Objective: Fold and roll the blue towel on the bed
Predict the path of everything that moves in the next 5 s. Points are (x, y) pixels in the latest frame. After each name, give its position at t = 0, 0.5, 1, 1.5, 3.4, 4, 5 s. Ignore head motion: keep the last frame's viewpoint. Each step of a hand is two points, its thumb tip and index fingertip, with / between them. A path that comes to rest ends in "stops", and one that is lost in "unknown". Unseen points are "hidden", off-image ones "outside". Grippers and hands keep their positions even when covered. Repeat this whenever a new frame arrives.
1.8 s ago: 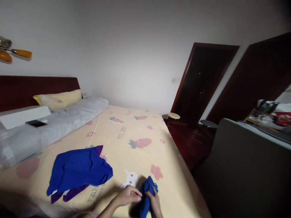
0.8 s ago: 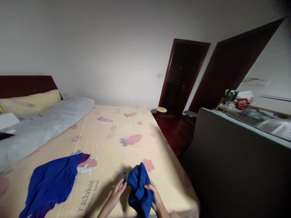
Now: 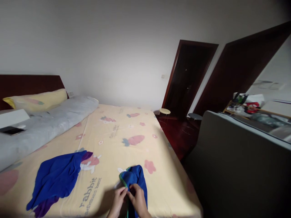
blue towel with green trim: (135, 183) (134, 184) (126, 176) (124, 183) (131, 159) (132, 176) (133, 171)
right hand: (127, 192)/(128, 190) (133, 190)/(133, 194) (161, 160)/(160, 163) (135, 178)/(131, 164) (174, 169)/(170, 169) (182, 198)/(175, 191) (163, 161)/(163, 161)

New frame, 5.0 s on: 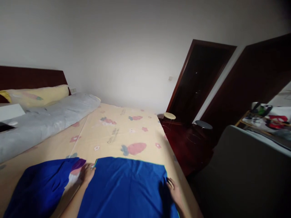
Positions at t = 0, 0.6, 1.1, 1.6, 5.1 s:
blue towel with green trim: (130, 189) (130, 183) (130, 179) (130, 177) (130, 183)

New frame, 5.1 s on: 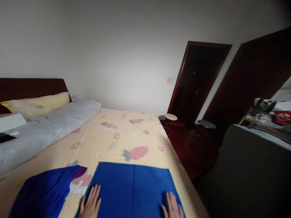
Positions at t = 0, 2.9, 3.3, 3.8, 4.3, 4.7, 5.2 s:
blue towel with green trim: (133, 191) (147, 176) (132, 184) (127, 185) (125, 186) (129, 155) (127, 206)
left hand: (100, 200)/(102, 188) (110, 140)/(108, 140) (88, 155)/(89, 151) (81, 161)/(83, 155) (88, 157)/(87, 155) (86, 148)/(87, 146) outside

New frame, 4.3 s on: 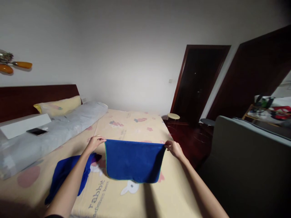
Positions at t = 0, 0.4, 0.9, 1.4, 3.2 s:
blue towel with green trim: (134, 160) (136, 140) (135, 180) (135, 189) (136, 174)
left hand: (107, 140)/(105, 140) (105, 134)/(105, 134) (107, 196)/(104, 200) (109, 203)/(107, 200) (127, 176)/(129, 168)
right hand: (165, 146)/(166, 146) (167, 137)/(168, 137) (166, 203)/(168, 209) (164, 213)/(163, 210) (141, 183)/(140, 174)

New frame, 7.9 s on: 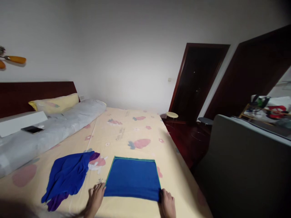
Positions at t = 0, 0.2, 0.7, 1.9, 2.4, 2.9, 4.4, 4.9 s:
blue towel with green trim: (133, 179) (133, 179) (134, 179) (134, 174) (134, 173) (134, 174) (133, 185) (133, 185)
left hand: (103, 187)/(105, 185) (102, 188)/(105, 182) (114, 192)/(115, 186) (104, 183)/(108, 181) (127, 191)/(132, 181) (107, 189)/(115, 180) (121, 198)/(127, 188) (101, 202)/(109, 192)
right hand: (162, 197)/(160, 194) (161, 197)/(159, 193) (156, 196)/(154, 191) (162, 187)/(158, 185) (138, 190)/(135, 182) (158, 190)/(154, 184) (139, 198)/(137, 189) (162, 204)/(157, 194)

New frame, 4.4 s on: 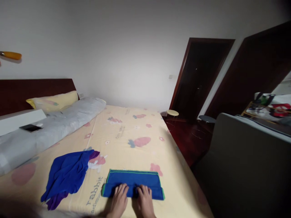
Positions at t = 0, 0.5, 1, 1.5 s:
blue towel with green trim: (133, 183) (133, 184) (134, 177) (133, 177)
left hand: (121, 197)/(127, 187) (102, 201)/(109, 190) (106, 179)/(109, 170) (128, 187)/(133, 175)
right hand: (139, 197)/(137, 188) (163, 203)/(157, 193) (161, 180)/(159, 177) (135, 186)/(133, 176)

